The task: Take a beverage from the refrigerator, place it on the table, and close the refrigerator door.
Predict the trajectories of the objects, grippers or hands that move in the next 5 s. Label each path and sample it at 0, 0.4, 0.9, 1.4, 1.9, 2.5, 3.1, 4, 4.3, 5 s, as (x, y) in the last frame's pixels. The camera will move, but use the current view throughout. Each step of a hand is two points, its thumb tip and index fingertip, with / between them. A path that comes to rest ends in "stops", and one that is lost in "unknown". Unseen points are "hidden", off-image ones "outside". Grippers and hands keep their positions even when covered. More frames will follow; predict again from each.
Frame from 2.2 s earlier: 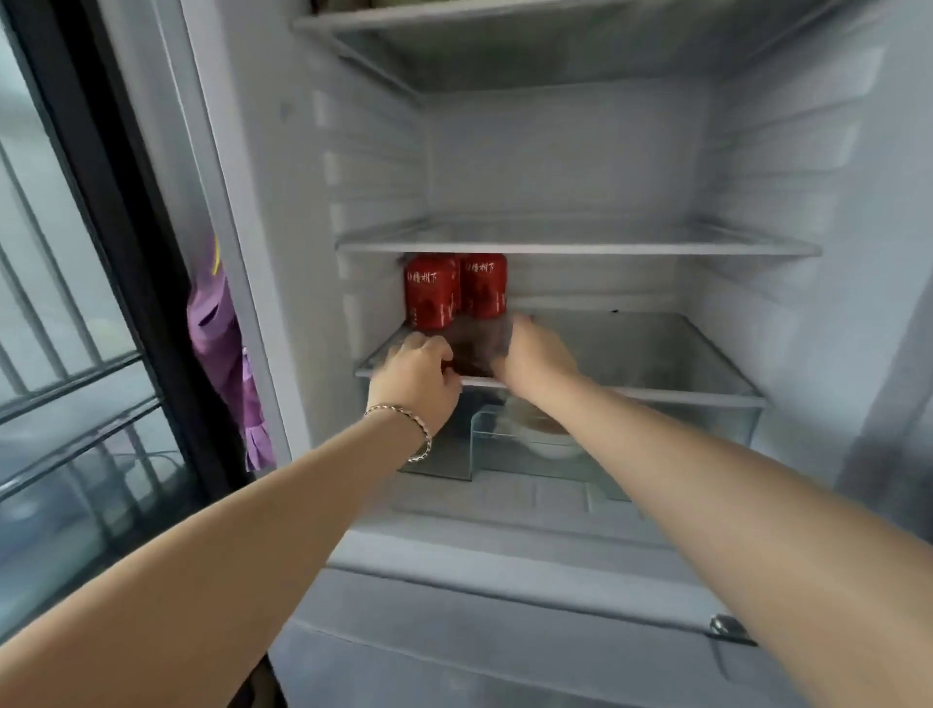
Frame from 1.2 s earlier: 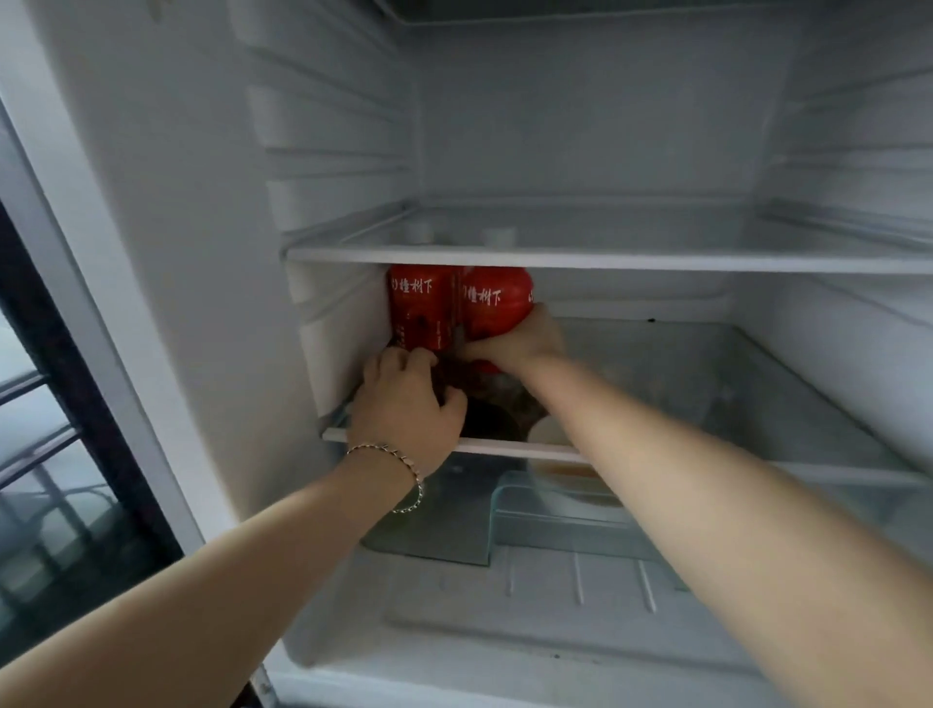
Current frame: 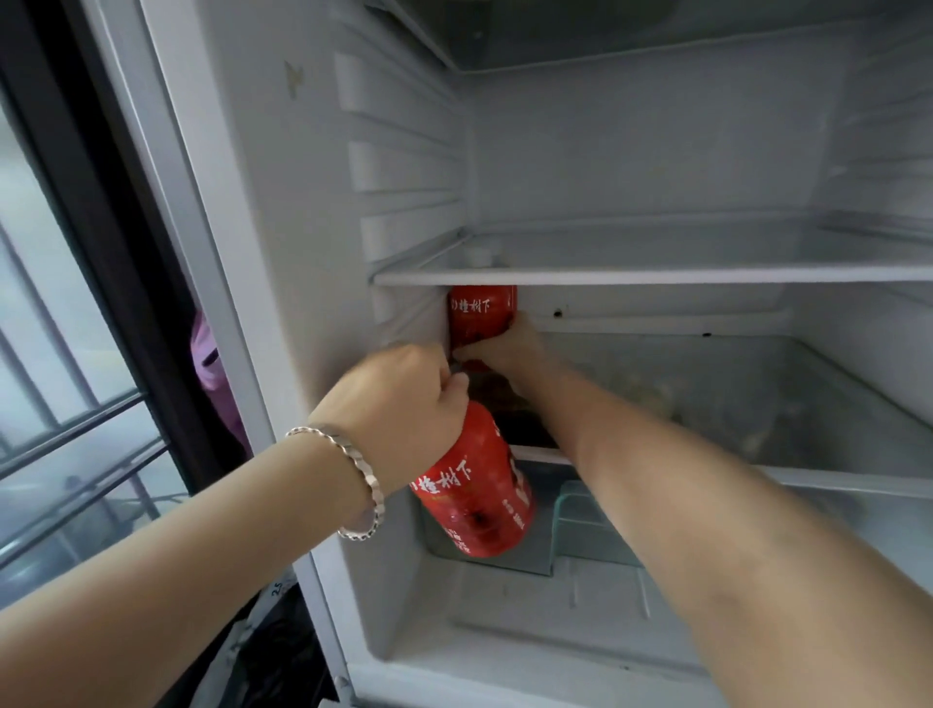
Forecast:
red bottle with white cap: (472, 482) (429, 524) (395, 558) (344, 611) (352, 609) (341, 655) (340, 662) outside outside hidden
red bottle with white cap: (481, 318) (477, 343) (502, 431) (481, 498) (478, 489) (478, 527) (480, 536) (469, 587) outside hidden
red bottle with white cap: hidden (494, 316) (494, 316) (494, 316) (486, 310) (484, 374) (530, 401) hidden hidden hidden
left hand: (466, 356)/(444, 382) (527, 389)/(417, 426) (538, 443)/(468, 362) (509, 414)/(440, 428) (506, 409)/(433, 423) (506, 445)/(438, 453) (513, 452)/(446, 457) (489, 507)/(417, 502) outside unknown
right hand: (443, 359)/(496, 319) (435, 382)/(471, 330) (461, 510)/(484, 376) (454, 354)/(469, 343) (462, 335)/(520, 315) (452, 392)/(492, 345) (533, 286)/(564, 278) (546, 356)/(564, 371) (489, 626)/(520, 639) unknown

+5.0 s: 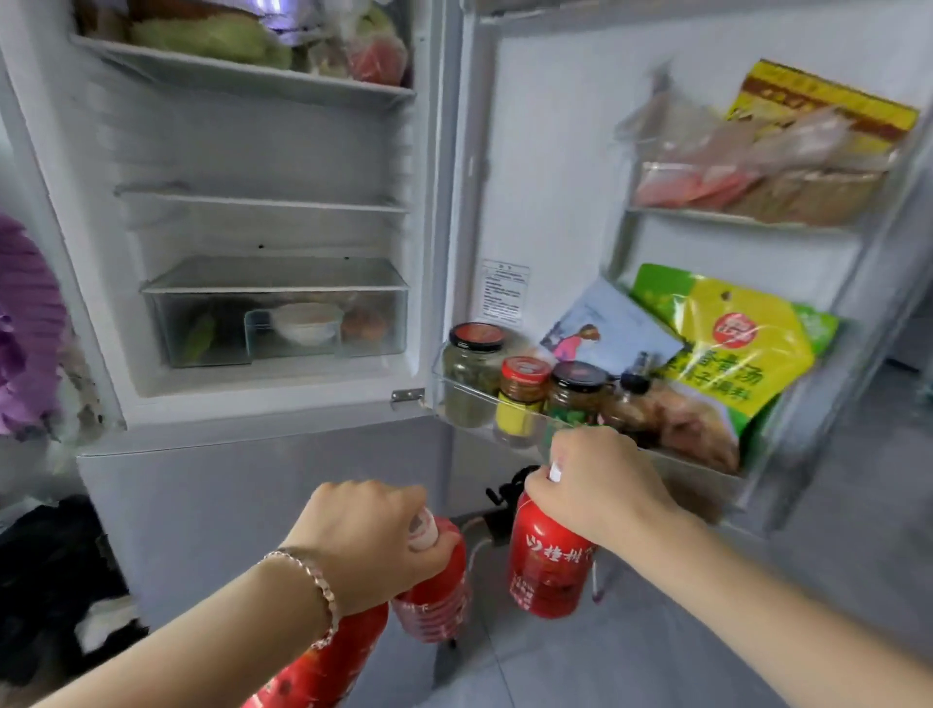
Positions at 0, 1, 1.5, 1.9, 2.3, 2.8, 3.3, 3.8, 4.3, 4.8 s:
red bottle with white cap: (321, 660) outside outside outside hidden outside outside outside hidden hidden
red bottle with white cap: (430, 581) (748, 661) outside outside outside outside outside outside hidden hidden
red bottle with white cap: (553, 549) (853, 496) outside outside outside (22, 469) (66, 393) outside hidden hidden
refrigerator door with magnets: (671, 248) (713, 219) (854, 246) (567, 308) (162, 201) (118, 175) (129, 171) (42, 260) hidden hidden
left hand: (460, 520)/(396, 527) (762, 575)/(713, 602) (686, 641)/(626, 686) outside outside outside outside outside unknown
right hand: (530, 458)/(566, 473) (840, 429)/(856, 419) (888, 550)/(876, 549) (543, 667)/(442, 630) (6, 578)/outside outside (13, 324)/(22, 312) outside unknown

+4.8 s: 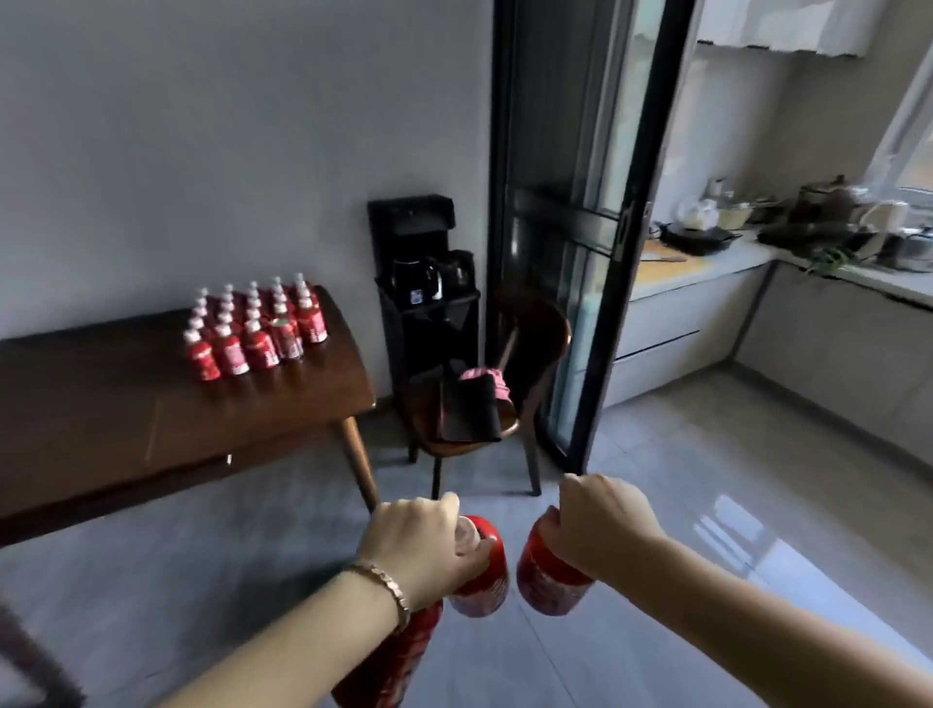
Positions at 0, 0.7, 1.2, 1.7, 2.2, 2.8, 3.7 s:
red bottle with white cap: (388, 657) (186, 440) (180, 373) (197, 346) (208, 346) (193, 352) (193, 366)
red bottle with white cap: (478, 569) (233, 389) (218, 343) (233, 328) (243, 329) (231, 356) (227, 361)
red bottle with white cap: (553, 571) (294, 402) (294, 360) (311, 331) stops
left hand: (498, 525)/(453, 517) (234, 369)/(204, 379) (223, 331)/(207, 336) (237, 324)/(219, 333) (247, 325)/(233, 335) (207, 352)/(192, 343) (205, 357)/(173, 368)
right hand: (543, 491)/(559, 490) (269, 360)/(283, 364) (282, 331)/(293, 334) (299, 314)/(307, 316) (252, 325)/(243, 318) (214, 362)/(233, 348) (241, 368)/(243, 368)

